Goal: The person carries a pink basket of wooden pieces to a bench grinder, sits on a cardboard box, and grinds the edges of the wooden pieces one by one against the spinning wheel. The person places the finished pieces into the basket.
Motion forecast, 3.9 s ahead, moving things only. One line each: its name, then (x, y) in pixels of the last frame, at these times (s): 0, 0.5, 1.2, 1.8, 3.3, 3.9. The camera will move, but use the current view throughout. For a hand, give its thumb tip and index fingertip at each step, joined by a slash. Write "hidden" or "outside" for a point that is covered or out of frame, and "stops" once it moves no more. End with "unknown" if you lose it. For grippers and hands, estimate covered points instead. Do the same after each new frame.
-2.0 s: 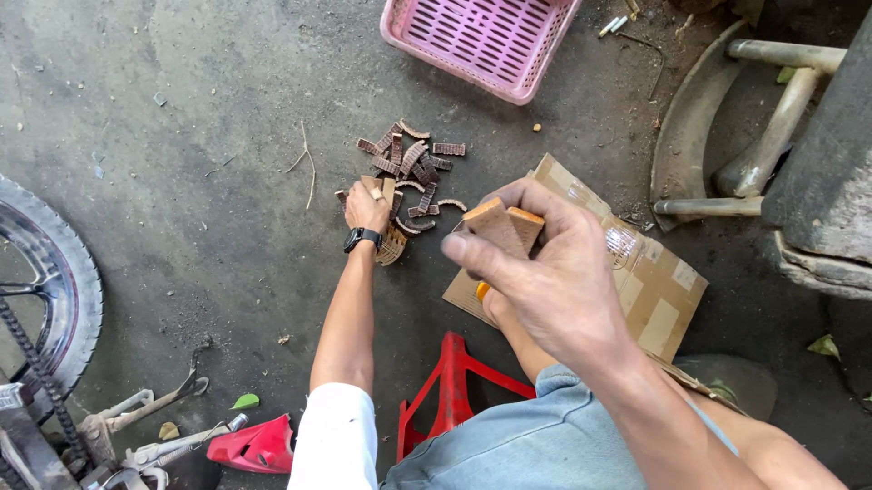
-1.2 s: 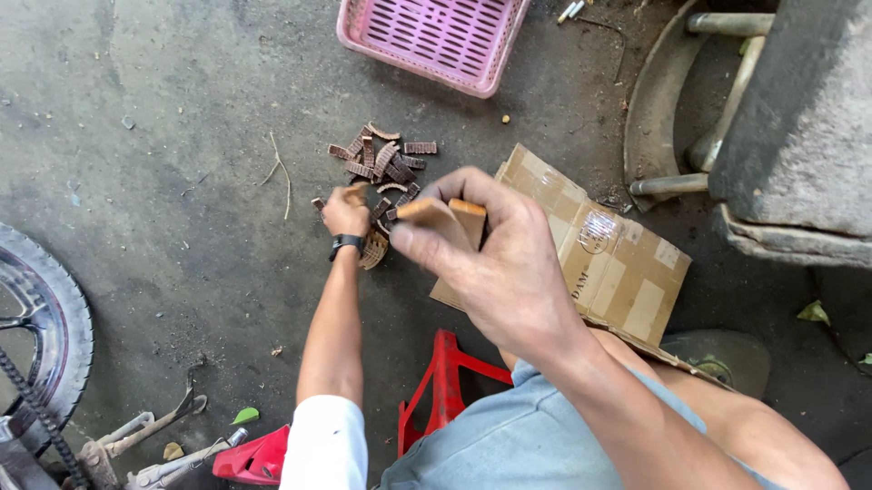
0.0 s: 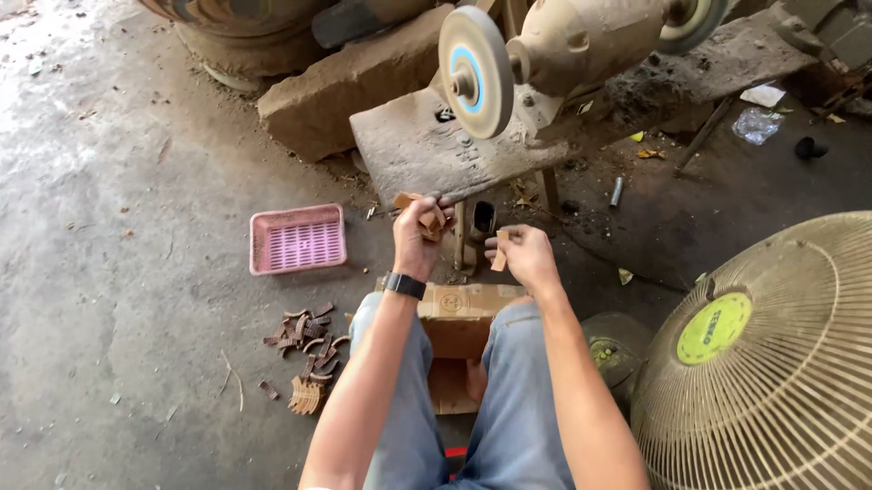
bunch of curved wooden pieces: (422, 215) (436, 188) (432, 186) (440, 190) stops
curved wooden piece: (501, 250) (496, 176) (461, 173) stops
left hand: (426, 200)/(436, 194) (447, 182)/(450, 175) (449, 178)/(448, 181) (459, 183)/(457, 182) (463, 188)/(455, 189) (457, 192)/(450, 192)
right hand: (499, 236)/(496, 230) (503, 173)/(502, 176) (472, 175)/(472, 171) (481, 174)/(482, 171) (478, 188)/(476, 173) (472, 191)/(472, 172)

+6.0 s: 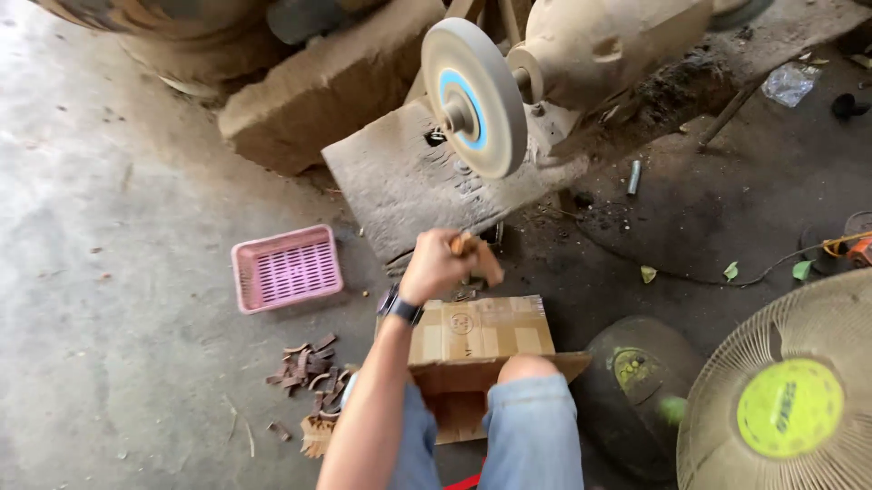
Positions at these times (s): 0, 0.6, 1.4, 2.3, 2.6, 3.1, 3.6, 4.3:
bunch of curved wooden pieces: (474, 255) (445, 200) (443, 203) (455, 201) (461, 195) (446, 200) (449, 210) (441, 204)
curved wooden piece: hidden (484, 188) (470, 185) (482, 184) (482, 185) (469, 188) (513, 207) (529, 196)
left hand: (474, 256)/(475, 248) (466, 194)/(466, 192) (464, 193)/(461, 191) (480, 200)/(471, 195) (484, 190)/(474, 185) (468, 199)/(460, 193) (459, 196)/(464, 202) (461, 197)/(453, 193)
right hand: (597, 473)/(596, 470) (493, 189)/(489, 187) (488, 181)/(488, 174) (494, 193)/(489, 175) (495, 190)/(490, 172) (483, 194)/(479, 175) (485, 205)/(483, 202) (501, 192)/(504, 185)

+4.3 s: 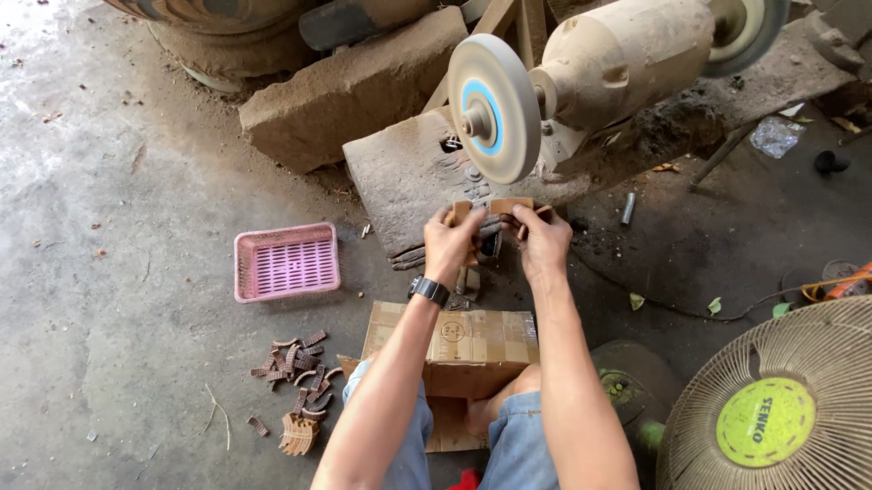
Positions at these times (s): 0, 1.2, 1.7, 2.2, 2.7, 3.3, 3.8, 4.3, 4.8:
bunch of curved wooden pieces: (459, 214) (448, 217) (473, 208) (476, 206) (457, 216) (464, 218) (466, 211) (445, 213) (470, 206)
curved wooden piece: (542, 214) (513, 209) (534, 200) (536, 201) (513, 212) (524, 217) (541, 217) (507, 206) (534, 201)
curved wooden piece: (510, 206) (479, 199) (496, 200) (498, 201) (485, 203) hidden hidden hidden hidden
curved wooden piece: hidden hidden hidden hidden hidden (496, 217) (508, 200) (475, 196) (495, 200)
left hand: (480, 208)/(471, 204) (468, 211)/(464, 207) (499, 205)/(491, 197) (501, 206)/(490, 197) (481, 216)/(468, 209) (486, 221)/(479, 216) (486, 207)/(488, 209) (462, 207)/(456, 198) (493, 204)/(486, 198)
right hand: (517, 207)/(520, 202) (492, 201)/(493, 198) (515, 204)/(512, 196) (515, 207)/(513, 192) (495, 219)/(491, 199) (506, 217)/(502, 210) (511, 212)/(512, 213) (486, 202)/(487, 201) (512, 202)/(510, 188)

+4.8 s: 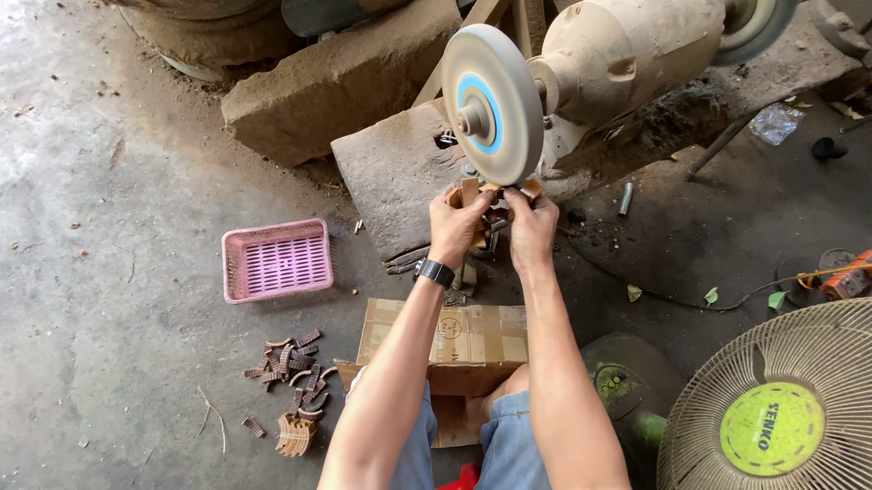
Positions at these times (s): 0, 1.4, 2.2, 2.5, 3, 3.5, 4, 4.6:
bunch of curved wooden pieces: (465, 195) (455, 201) (466, 214) (459, 207) (472, 197) (450, 204) (467, 198) (461, 198)
curved wooden piece: hidden hidden (481, 209) (499, 191) (505, 187) (478, 185) (495, 190) (486, 189)
handful of curved wooden pieces: hidden (517, 201) (519, 205) (543, 197) (555, 197) (517, 193) (534, 187) (525, 189)
left hand: (488, 193)/(482, 186) (476, 203)/(466, 196) (486, 217)/(486, 215) (487, 208)/(481, 210) (493, 187)/(494, 191) (467, 198)/(460, 191) (495, 193)/(492, 196) (486, 195)/(482, 195)
right hand: (508, 190)/(506, 176) (508, 196)/(498, 181) (485, 209)/(487, 207) (513, 189)/(514, 190) (524, 182)/(523, 182) (494, 186)/(494, 187) (513, 183)/(507, 183) (503, 188)/(500, 179)

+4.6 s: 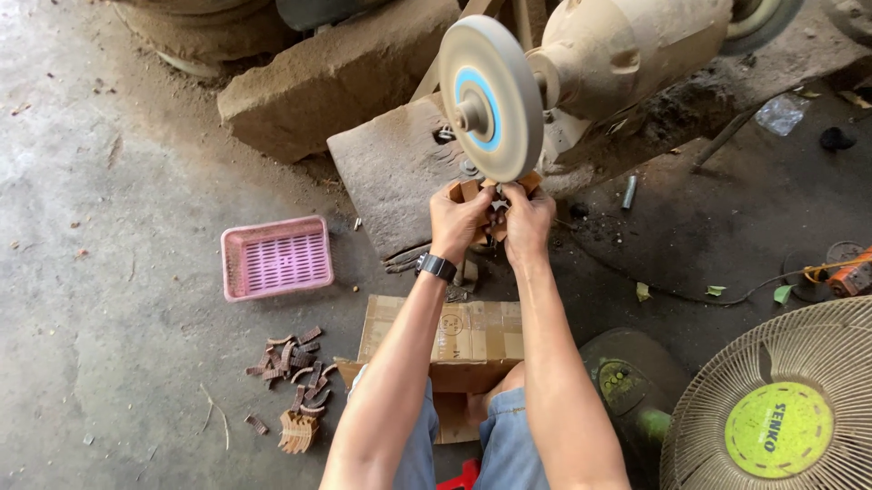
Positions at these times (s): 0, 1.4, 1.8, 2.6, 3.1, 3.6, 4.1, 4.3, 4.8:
bunch of curved wooden pieces: (465, 192) (461, 193) (468, 193) (468, 193) (468, 192) (464, 191) (466, 202) (469, 209) (458, 199)
handful of curved wooden pieces: (530, 182) (541, 199) (545, 191) (535, 188) (533, 188) (528, 188) (525, 214) (518, 202) (544, 192)
right hand: (508, 182)/(504, 172) (510, 196)/(512, 200) (516, 176)/(515, 178) (509, 187)/(507, 185) (505, 189)/(505, 180) (502, 186)/(502, 177) (523, 185)/(519, 186) (492, 204)/(496, 201) (513, 185)/(514, 188)

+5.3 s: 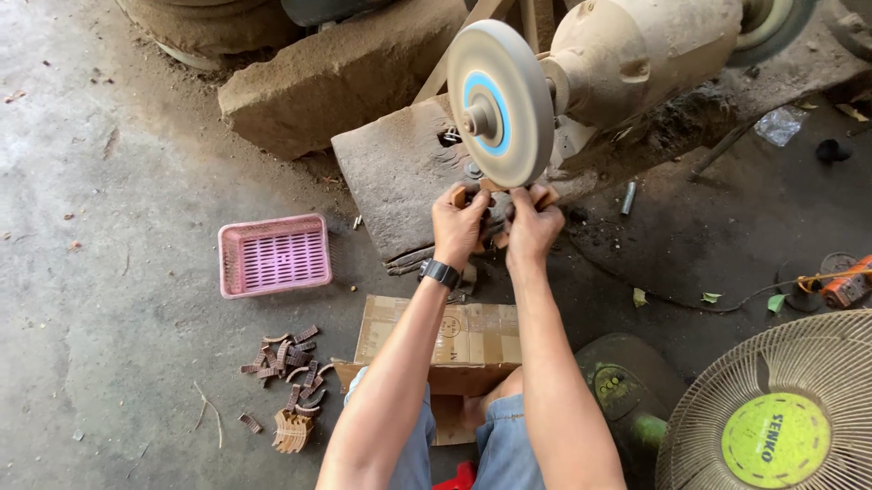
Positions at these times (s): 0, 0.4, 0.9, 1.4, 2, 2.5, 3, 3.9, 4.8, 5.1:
bunch of curved wooden pieces: (461, 197) (440, 205) (452, 197) (453, 194) (455, 198) (457, 207) (451, 201) (449, 197) (444, 200) (453, 194)
curved wooden piece: (493, 185) (475, 188) (487, 185) (485, 184) (487, 189) hidden hidden hidden hidden hidden
curved wooden piece: hidden hidden hidden hidden hidden (484, 209) (498, 191) (486, 184) stops
handful of curved wooden pieces: (542, 197) (514, 197) (523, 191) (519, 192) (520, 198) (513, 206) (537, 204) (528, 191) (514, 195) (528, 192)
left hand: (488, 190)/(488, 193) (463, 200)/(453, 192) (485, 194)/(476, 197) (485, 191)/(478, 195) (486, 199)/(476, 198) (483, 204)/(475, 190) (480, 196)/(480, 197) (482, 192)/(475, 191) (477, 198)/(468, 199) (488, 192)/(480, 193)
right hand: (518, 182)/(530, 205) (488, 192)/(491, 194) (501, 190)/(499, 191) (498, 190)/(499, 185) (498, 195)/(496, 197) (493, 208)/(488, 213) (505, 200)/(504, 202) (504, 188)/(505, 188) (493, 195)/(494, 177) (502, 192)/(501, 180)

